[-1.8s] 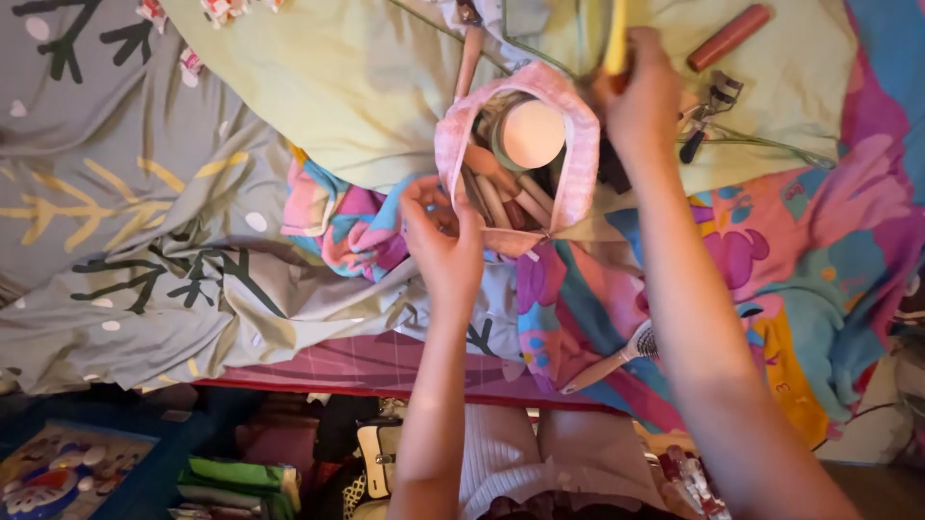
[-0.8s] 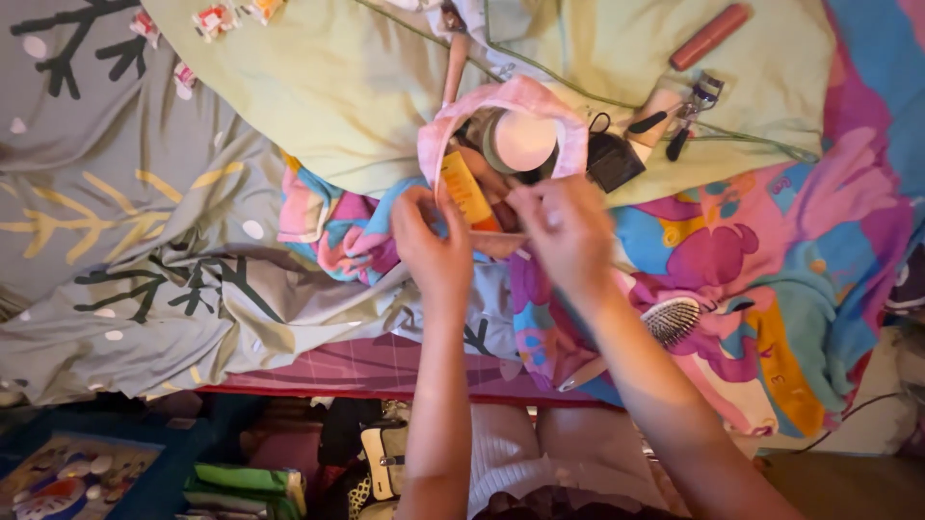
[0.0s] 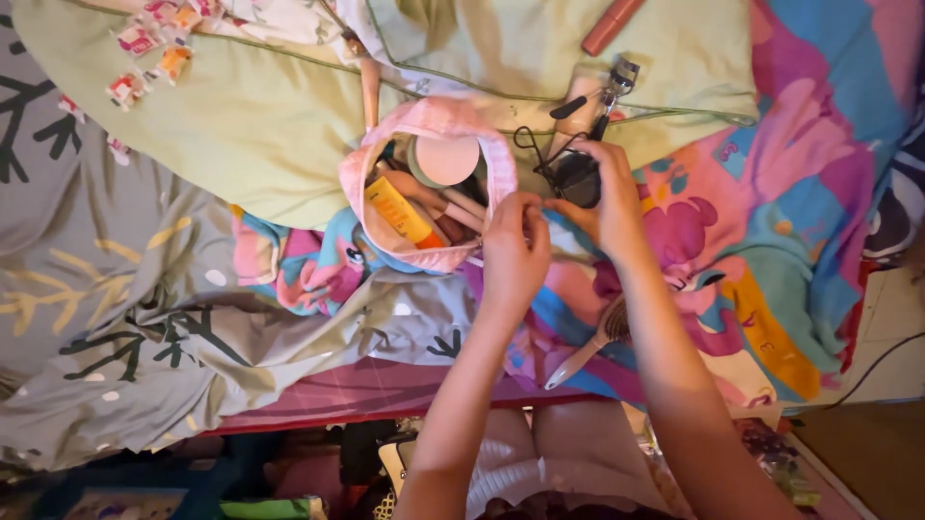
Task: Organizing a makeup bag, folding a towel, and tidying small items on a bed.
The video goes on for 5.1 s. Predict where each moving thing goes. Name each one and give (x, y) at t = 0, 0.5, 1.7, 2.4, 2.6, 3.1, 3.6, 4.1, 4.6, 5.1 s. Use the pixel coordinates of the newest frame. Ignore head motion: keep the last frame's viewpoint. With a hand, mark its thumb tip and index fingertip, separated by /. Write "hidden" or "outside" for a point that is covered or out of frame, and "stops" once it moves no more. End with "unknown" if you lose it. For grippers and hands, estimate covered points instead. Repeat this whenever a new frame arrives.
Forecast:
pink makeup bag: (429, 185) (429, 185) (429, 185) (429, 185) (429, 185) (429, 185) (454, 200) (433, 204) (410, 215) (410, 215)
black square compact: (577, 178) (594, 181) (572, 197) (547, 152) (552, 151) (465, 179) (461, 265) (465, 258) (468, 252) (468, 252)
silver eyelash curler with black handles: (614, 94) (614, 94) (614, 94) (614, 94) (614, 94) (614, 94) (614, 94) (614, 94) (614, 94) (655, 123)
left hand: (534, 211)/(535, 201) (551, 200)/(540, 167) (572, 200)/(568, 141) (559, 176)/(539, 114) (561, 174)/(541, 108) (468, 195)/(429, 154) (439, 272)/(410, 254) (438, 257)/(409, 232) (558, 189)/(557, 158) (572, 159)/(548, 92)
right hand: (544, 201)/(577, 146) (562, 191)/(591, 156) (590, 183)/(606, 174) (565, 156)/(566, 151) (561, 150)/(569, 131) (489, 188)/(488, 160) (489, 258)/(461, 242) (468, 251)/(470, 250) (619, 130)/(613, 117) (639, 109)/(668, 88)

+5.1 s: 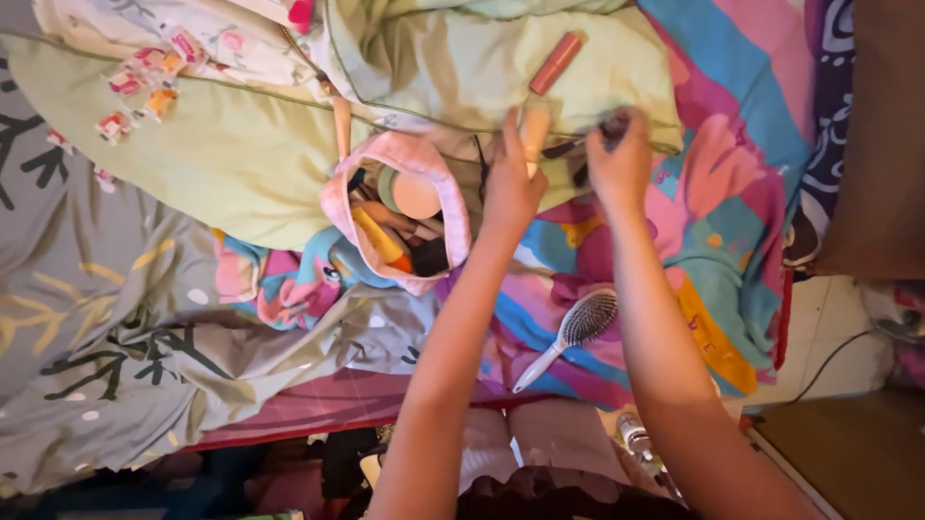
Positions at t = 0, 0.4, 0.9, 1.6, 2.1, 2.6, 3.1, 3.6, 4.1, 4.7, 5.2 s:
pink makeup bag: (396, 211) (396, 211) (396, 211) (414, 202) (414, 201) (414, 201) (414, 201) (420, 195) (420, 185) (421, 194) (421, 194)
beige foundation bottle: (533, 136) (512, 186) (422, 212) (391, 211) (411, 215) stops
coral lip gloss tube: (555, 62) (555, 62) (555, 62) (555, 62) (555, 62) (589, 54) (516, 122) (384, 246) hidden hidden hidden
black wire eyelash curler: (481, 163) (481, 163) (481, 163) (481, 163) (481, 163) (481, 163) (481, 163) (481, 163) (481, 163) (481, 163) (554, 150)
silver eyelash curler with black handles: (607, 139) (637, 123) stops
left hand: (536, 173)/(512, 111) (531, 195)/(525, 147) (411, 196)/(404, 169) (364, 186)/(353, 187) (547, 138)/(541, 120) (575, 76)/(572, 53) (506, 130)/(505, 107) (382, 241)/(349, 213) (379, 233)/(368, 235) (542, 218)/(541, 206) (542, 190)/(549, 168)
right hand: (594, 128)/(619, 110) (531, 182)/(529, 142) (438, 242)/(449, 194) (426, 234)/(433, 227) (588, 100)/(582, 85) (576, 83)/(598, 40) (535, 121)/(528, 96) (421, 219)/(425, 195) (428, 200)/(430, 197) (654, 128)/(668, 129) (672, 126)/(679, 114)

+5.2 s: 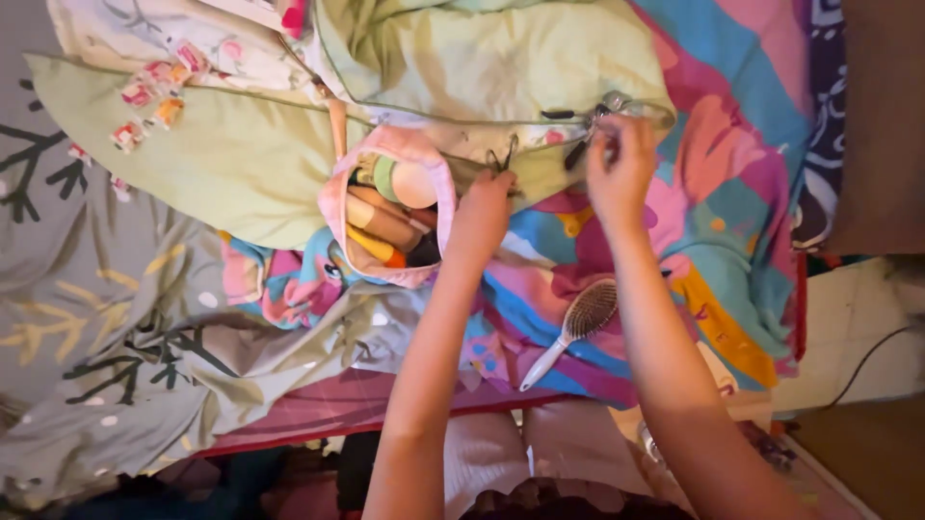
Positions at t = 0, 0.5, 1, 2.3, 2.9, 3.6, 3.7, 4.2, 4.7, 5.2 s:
pink makeup bag: (387, 207) (387, 207) (380, 200) (394, 208) (412, 215) (354, 239) (354, 239) (369, 210) (378, 210) (386, 205)
black wire eyelash curler: (502, 159) (433, 178) (357, 213) hidden hidden hidden hidden hidden hidden hidden
slim peach makeup stick: (338, 127) (338, 127) (338, 127) (338, 127) (346, 138) (314, 163) (326, 178) (363, 205) (372, 196) (380, 188)
left hand: (497, 198)/(503, 178) (427, 192)/(420, 169) (333, 217)/(315, 187) (354, 214)/(347, 223) (356, 142)/(344, 137) (312, 167)/(303, 155) (335, 184)/(322, 167) (342, 238)/(317, 222) (359, 222)/(351, 210) (433, 274)/(431, 250)
right hand: (604, 131)/(608, 120) (451, 209)/(446, 201) (374, 255)/(383, 204) (409, 243)/(405, 223) (409, 248)/(390, 217) (363, 205)/(353, 158) (352, 203)/(332, 166) (374, 241)/(375, 220) (395, 246)/(384, 236) (460, 244)/(440, 219)

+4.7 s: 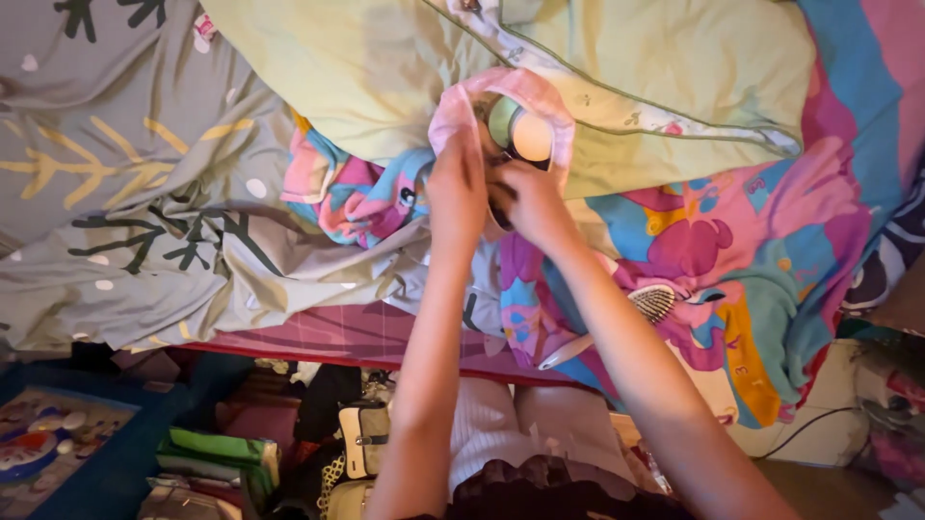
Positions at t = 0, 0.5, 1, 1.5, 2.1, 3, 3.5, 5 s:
pink makeup bag: (503, 142) (514, 137) (521, 141) (501, 169) (485, 175) (468, 182) (489, 196) (665, 198)
left hand: (472, 149)/(466, 133) (532, 229)/(543, 201) (542, 205)/(545, 172) (496, 288)/(479, 270) (522, 240)/(509, 234) (493, 199)/(486, 197) (489, 226)/(484, 234) (596, 200)/(562, 150)
right hand: (495, 187)/(487, 173) (570, 203)/(561, 170) (555, 219)/(553, 211) (534, 248)/(513, 235) (520, 267)/(508, 260) (484, 179)/(479, 172) (472, 106)/(483, 103) (783, 135)/(747, 125)

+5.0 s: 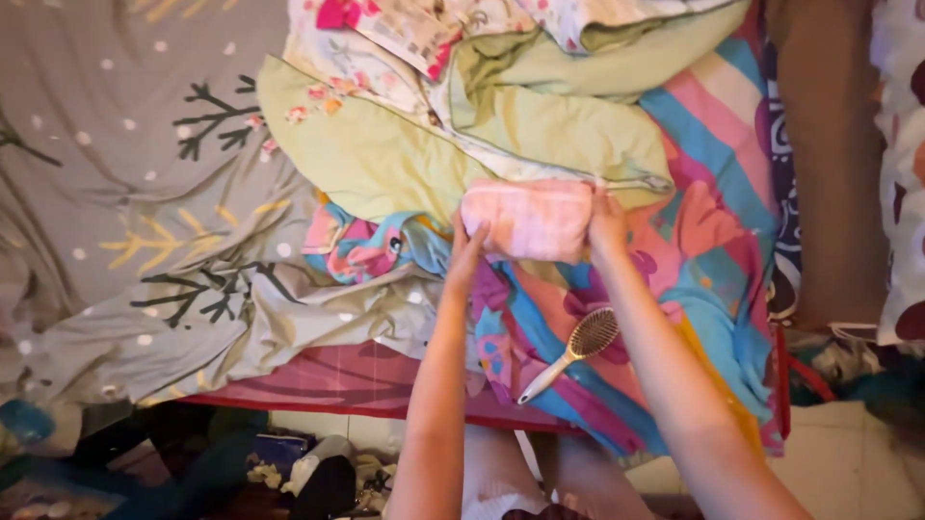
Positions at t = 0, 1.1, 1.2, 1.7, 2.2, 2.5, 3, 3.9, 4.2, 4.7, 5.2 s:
pink makeup bag: (529, 220) (530, 226) (530, 224) (532, 239) (523, 242) (514, 250) (457, 285) outside outside outside outside
left hand: (487, 222)/(469, 198) (529, 251)/(541, 192) (529, 238)/(536, 188) (522, 261)/(529, 213) (481, 259)/(470, 240) (461, 255)/(458, 257) (382, 300)/(386, 289) outside outside outside outside
right hand: (599, 186)/(582, 184) (530, 262)/(556, 204) (539, 251)/(562, 204) (553, 242)/(564, 218) (573, 240)/(575, 228) (566, 234)/(567, 240) (516, 231)/(513, 241) outside outside outside outside

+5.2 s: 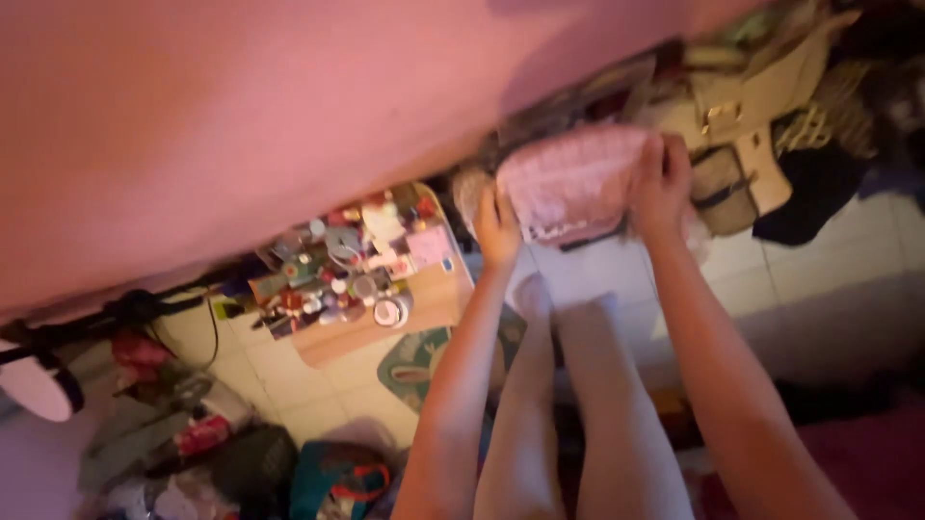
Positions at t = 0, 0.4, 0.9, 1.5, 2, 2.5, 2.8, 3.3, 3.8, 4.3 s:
pink makeup bag: (574, 182) (541, 123) stops
left hand: (501, 190)/(504, 195) (480, 145)/(481, 146) (495, 169)/(470, 149) outside outside outside outside outside outside outside
right hand: (652, 142)/(644, 149) (600, 79)/(605, 87) (618, 105)/(629, 88) outside outside outside outside outside outside unknown

